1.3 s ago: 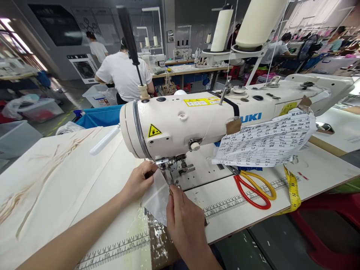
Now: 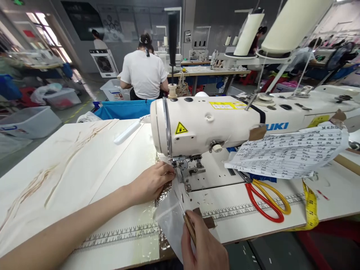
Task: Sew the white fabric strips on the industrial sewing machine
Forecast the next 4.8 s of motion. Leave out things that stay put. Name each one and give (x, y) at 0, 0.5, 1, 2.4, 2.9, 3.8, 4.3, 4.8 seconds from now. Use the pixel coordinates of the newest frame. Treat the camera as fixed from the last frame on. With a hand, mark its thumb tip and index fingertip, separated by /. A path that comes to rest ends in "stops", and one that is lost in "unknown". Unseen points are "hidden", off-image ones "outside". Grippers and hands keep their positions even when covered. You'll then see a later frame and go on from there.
sheer white fabric piece: (170, 216) (175, 224) (174, 224) (171, 201) (169, 200) (165, 170) (164, 167) (161, 159)
wooden-handled awl: (189, 225) (191, 227) (186, 223) (177, 201) (179, 206) (206, 220) (206, 220) (196, 212)
left hand: (165, 177)/(177, 180) (169, 189)/(177, 179) (171, 189)/(177, 175) (169, 187)/(175, 176) (171, 188)/(175, 178) (174, 199)/(178, 183) (173, 198)/(178, 183) (173, 190)/(176, 178)
right hand: (189, 224)/(184, 211) (191, 235)/(188, 216) (186, 230)/(183, 213) (181, 205)/(175, 196) (175, 208)/(176, 201) (196, 216)/(195, 210) (196, 216)/(195, 210) (192, 214)/(192, 199)

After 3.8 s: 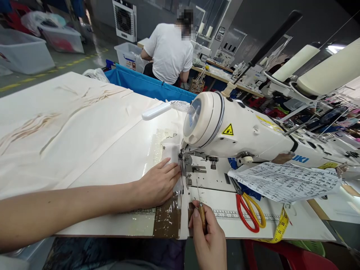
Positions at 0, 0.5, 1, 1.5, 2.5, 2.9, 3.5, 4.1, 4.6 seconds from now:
sheer white fabric piece: (173, 159) (172, 156) (171, 147) (171, 143) (171, 140) (171, 140) (172, 139) (170, 142) (170, 156)
wooden-handled awl: (202, 214) (202, 214) (196, 205) (180, 182) (186, 241) outside outside outside (172, 263)
left hand: (175, 188)/(181, 174) (176, 186)/(182, 174) (176, 179)/(181, 169) (175, 173)/(179, 167) (172, 166)/(177, 162) (173, 166)/(179, 162) (170, 166)/(177, 162) (170, 164)/(173, 159) (159, 184)/(169, 173)
right hand: (196, 209)/(191, 203) (196, 208)/(191, 203) (194, 206)/(194, 193) (179, 190)/(176, 181) (186, 245)/(188, 218) outside outside outside (165, 261)/(161, 244)

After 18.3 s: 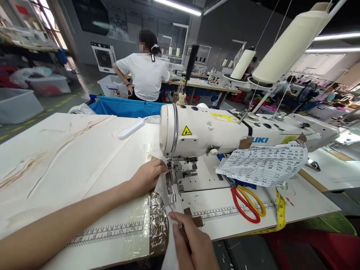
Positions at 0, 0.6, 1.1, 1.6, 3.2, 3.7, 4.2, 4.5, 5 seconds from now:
sheer white fabric piece: (168, 218) (169, 195) (168, 194) (168, 192) (179, 234) (175, 241) (169, 233) (165, 226) (163, 218)
wooden-handled awl: (181, 227) (178, 194) (176, 189) (177, 189) hidden hidden (188, 226) (184, 216) (180, 202)
left hand: (165, 171)/(167, 173) (166, 170)/(166, 173) (166, 169)/(166, 172) (166, 166)/(164, 172) (159, 185)/(171, 176) (161, 182)/(171, 174) stops
right hand: (177, 225)/(168, 214) (180, 191)/(174, 184) stops

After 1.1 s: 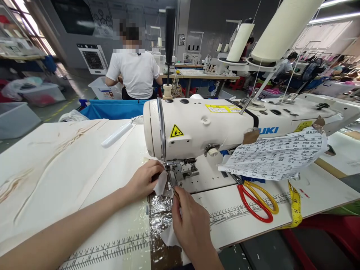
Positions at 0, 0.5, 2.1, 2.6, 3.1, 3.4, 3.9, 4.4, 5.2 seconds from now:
sheer white fabric piece: (168, 201) (168, 199) (183, 245) (179, 254) (172, 246) (166, 239) (163, 230) (162, 227) (160, 225)
wooden-handled awl: (175, 195) (176, 195) hidden hidden (192, 236) (187, 225) (181, 210) (181, 207) (173, 217)
left hand: (163, 173)/(164, 175) (163, 170)/(161, 176) (158, 191)/(170, 179) (159, 187)/(170, 178) (158, 184)/(169, 181) (157, 183)/(168, 179) (156, 186)/(168, 181) (161, 188)/(167, 179) (163, 184)/(165, 183)

